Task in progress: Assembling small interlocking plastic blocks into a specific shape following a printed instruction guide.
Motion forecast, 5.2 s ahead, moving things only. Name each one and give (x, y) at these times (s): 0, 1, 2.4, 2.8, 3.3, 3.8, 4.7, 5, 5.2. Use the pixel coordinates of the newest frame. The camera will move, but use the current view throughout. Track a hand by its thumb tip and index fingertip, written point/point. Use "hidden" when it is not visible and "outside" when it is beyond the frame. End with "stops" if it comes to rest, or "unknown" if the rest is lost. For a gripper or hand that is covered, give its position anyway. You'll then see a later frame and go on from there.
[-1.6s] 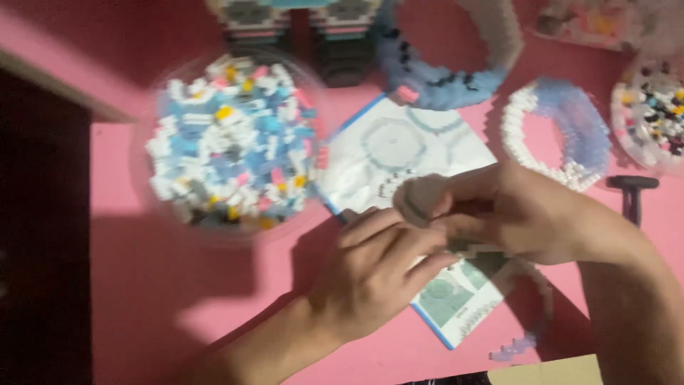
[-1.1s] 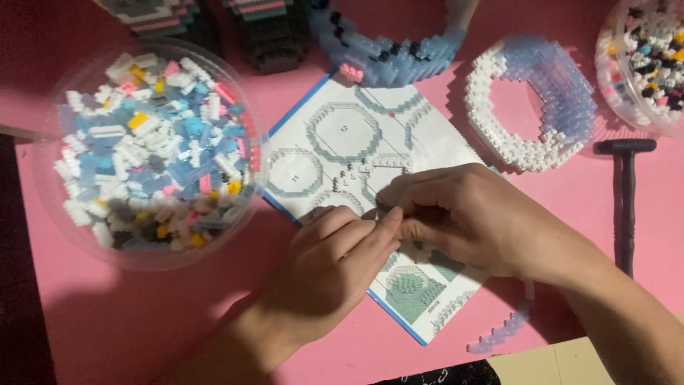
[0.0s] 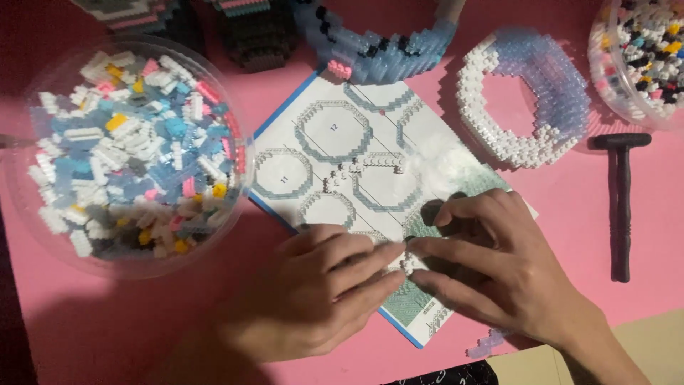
curved white and blue block arc: (449, 242) (435, 239) (426, 239) (424, 239) (419, 247) (430, 248) (450, 249) stops
small white brick: hidden hidden hidden hidden (431, 210) (431, 216) (408, 309) (406, 326) (404, 340)
left hand: (386, 292)/(403, 270) (400, 269)/(388, 265) (401, 268)/(386, 264) (402, 269)/(380, 270) (395, 260)/(365, 283) (404, 274)/(382, 274) (414, 339)/(409, 299) (409, 356)/(413, 323) (405, 351)/(396, 334)
right hand: (421, 277)/(411, 240) (409, 278)/(401, 247) (407, 273)/(402, 244) (407, 274)/(400, 246) (419, 299)/(409, 266) (439, 228)/(442, 208) (412, 310)/(431, 325) (404, 327)/(427, 330) (404, 342)/(416, 323)

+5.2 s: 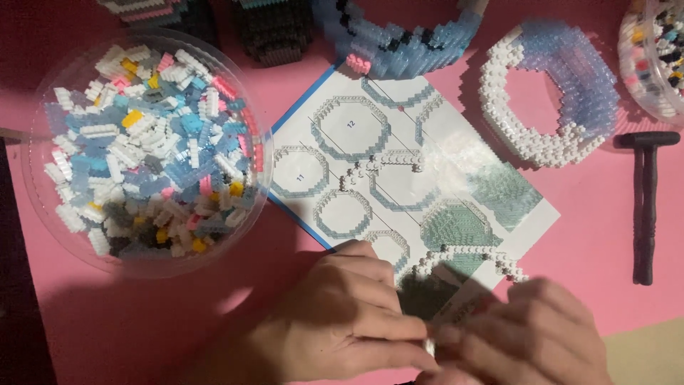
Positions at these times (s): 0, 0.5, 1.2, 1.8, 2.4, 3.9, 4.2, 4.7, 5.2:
curved white and blue block arc: (476, 252) (467, 251) (457, 247) (455, 249) (452, 250) (458, 253) (458, 251) (481, 251) (501, 266)
small white brick: (430, 346) (417, 275) (424, 270) (422, 274) (420, 275) hidden hidden hidden hidden
left hand: (430, 358)/(418, 339) (418, 295)/(410, 257) (399, 273)/(411, 261) (407, 279)/(409, 269) (410, 283)/(409, 267) (409, 277)/(406, 274) (411, 273)/(400, 278) (414, 287)/(406, 279) (425, 305)/(419, 292)
right hand: (427, 348)/(439, 328) (426, 290)/(421, 256) (430, 285)/(424, 253) (428, 287)/(419, 258) (426, 285)/(414, 258) (429, 281)/(444, 237) (432, 269)/(450, 233) (506, 298)/(534, 252) (527, 295)/(546, 280)

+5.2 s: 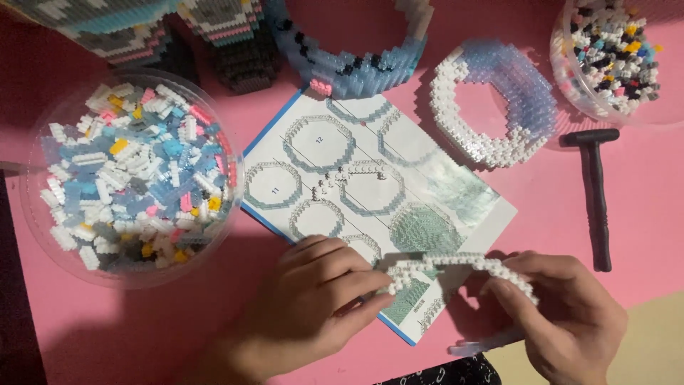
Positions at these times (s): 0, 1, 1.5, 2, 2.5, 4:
curved white and blue block arc: (470, 260) (464, 252) (459, 252) (435, 220) stops
short white block strip: (346, 171) (346, 171) (346, 171) (368, 168) (388, 160) (355, 163)
left hand: (395, 296)/(388, 285) (391, 287)/(392, 312) (393, 284)/(349, 306) (374, 190)/(358, 162) (374, 221)/(380, 201) (350, 212)/(325, 242)
right hand: (495, 285)/(511, 269) (487, 298)/(491, 268) (477, 284)/(505, 301) (495, 273)/(515, 275) (441, 169)/(405, 168) (393, 194)/(402, 205)

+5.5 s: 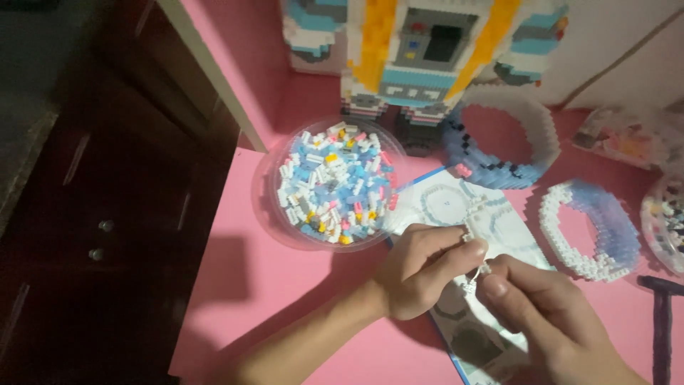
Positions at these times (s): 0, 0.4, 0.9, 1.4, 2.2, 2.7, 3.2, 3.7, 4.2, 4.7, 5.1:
short white block strip: (472, 230) (464, 225) (453, 211) (451, 223) (449, 240) (472, 255) (476, 243) (462, 216) (462, 215) (472, 228) (478, 245)
left hand: (480, 243)/(449, 272) (475, 258)/(440, 279) (471, 234)/(447, 261) (473, 228)/(444, 254) (475, 247)/(444, 274) (478, 268)/(446, 280) (471, 249)/(455, 264) (456, 224)/(452, 252) (457, 218)/(451, 242) (462, 233)/(459, 256) (480, 247)/(457, 272)
right hand: (488, 279)/(506, 316) (505, 307)/(504, 306) (505, 221)/(501, 240) (491, 244)/(493, 271) (489, 243)/(483, 263) (474, 240)/(498, 262) (492, 252)/(504, 259) (482, 213)/(500, 228) (470, 208)/(479, 217) (483, 229)/(502, 247) (493, 247)/(487, 250)

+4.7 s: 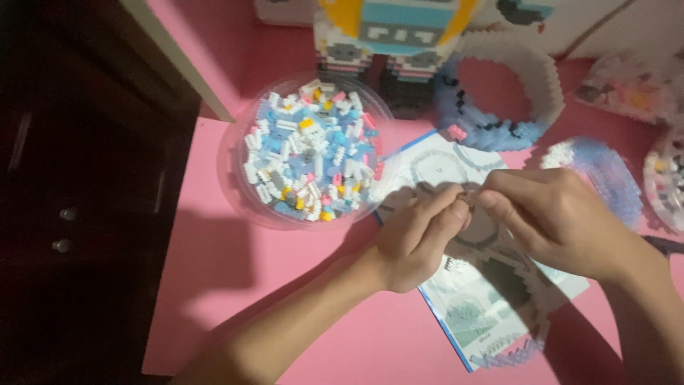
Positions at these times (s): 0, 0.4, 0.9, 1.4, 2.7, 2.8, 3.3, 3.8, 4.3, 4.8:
short white block strip: (470, 198) (477, 216) (476, 213) hidden (475, 212) (478, 214) (465, 192) (486, 218) hidden hidden
left hand: (461, 205)/(456, 229) (480, 219)/(455, 247) (473, 220)/(468, 246) (471, 217)/(443, 240) (469, 221)/(447, 231) (468, 225)/(446, 232) (466, 204)/(441, 220) (478, 234)/(459, 232) (447, 245)/(459, 240) (448, 266)/(463, 285)
right hand: (483, 198)/(503, 217) (493, 217)/(485, 220) (495, 216)/(484, 215) (430, 179)/(428, 173) (498, 210)/(495, 232) (503, 215)/(501, 234) outside (499, 229)/(501, 239) (500, 250)/(500, 264) (407, 153)/(423, 183)

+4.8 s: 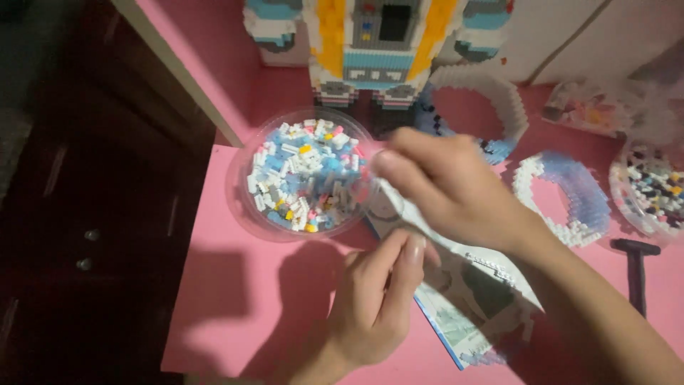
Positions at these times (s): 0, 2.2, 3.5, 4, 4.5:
curved white and blue block arc: (502, 273) (501, 263) (531, 277) stops
left hand: (414, 248)/(431, 268) (467, 257)/(462, 239) (465, 313)/(471, 218) (479, 326)/(468, 264) (487, 312)/(484, 279)
right hand: (379, 160)/(396, 186) (511, 298)/(532, 272) (589, 352)/(568, 362) (601, 347)/(577, 377) (602, 345)/(576, 377)

